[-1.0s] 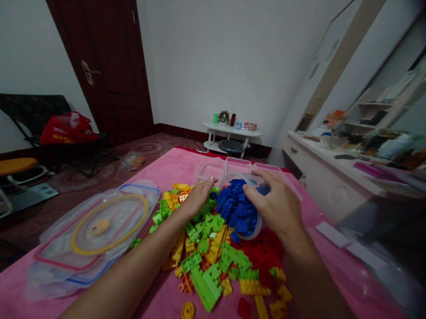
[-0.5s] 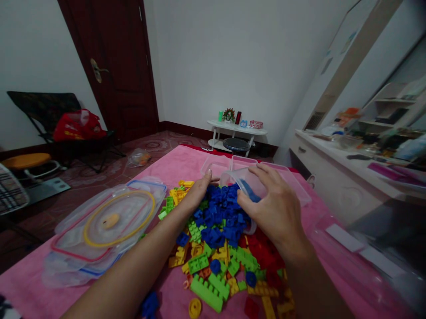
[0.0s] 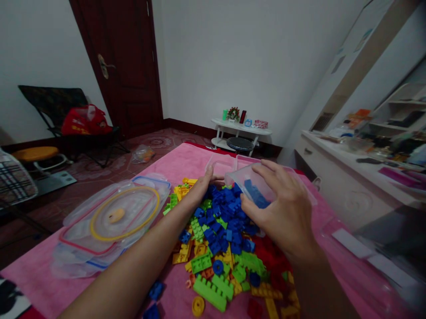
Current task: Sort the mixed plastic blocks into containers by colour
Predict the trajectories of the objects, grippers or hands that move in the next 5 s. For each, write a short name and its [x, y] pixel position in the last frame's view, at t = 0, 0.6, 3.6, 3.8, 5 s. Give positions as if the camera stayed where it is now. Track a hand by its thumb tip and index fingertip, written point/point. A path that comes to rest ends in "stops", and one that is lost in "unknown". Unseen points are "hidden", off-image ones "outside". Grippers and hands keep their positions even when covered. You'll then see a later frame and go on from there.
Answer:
round clear plastic container: [254, 191] [259, 191] [187, 161] stops
pile of mixed plastic blocks: [221, 246] [221, 246] [221, 246] [227, 237] [236, 234]
right hand: [249, 192]/[252, 167] [255, 189]/[258, 165] [188, 240]/[185, 221] outside/[129, 314] [160, 254]/[161, 233]

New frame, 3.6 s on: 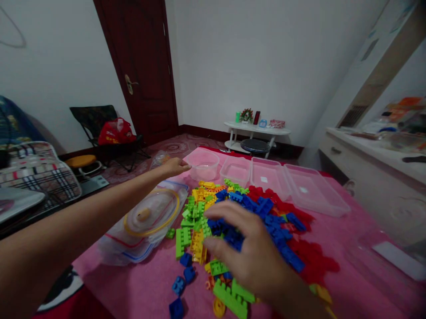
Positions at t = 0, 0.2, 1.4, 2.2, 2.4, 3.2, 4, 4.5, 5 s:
pile of mixed plastic blocks: [246, 235] [245, 241] [250, 238] [248, 244] [247, 244] [245, 242] [242, 239] stops
right hand: [209, 239]/[205, 221] [157, 313]/[157, 303] [181, 252]/[182, 232] [306, 269]/[304, 242] [330, 282]/[336, 260] [297, 227]/[286, 226] [261, 255]/[252, 206] outside/[267, 266] [263, 214]/[261, 201]

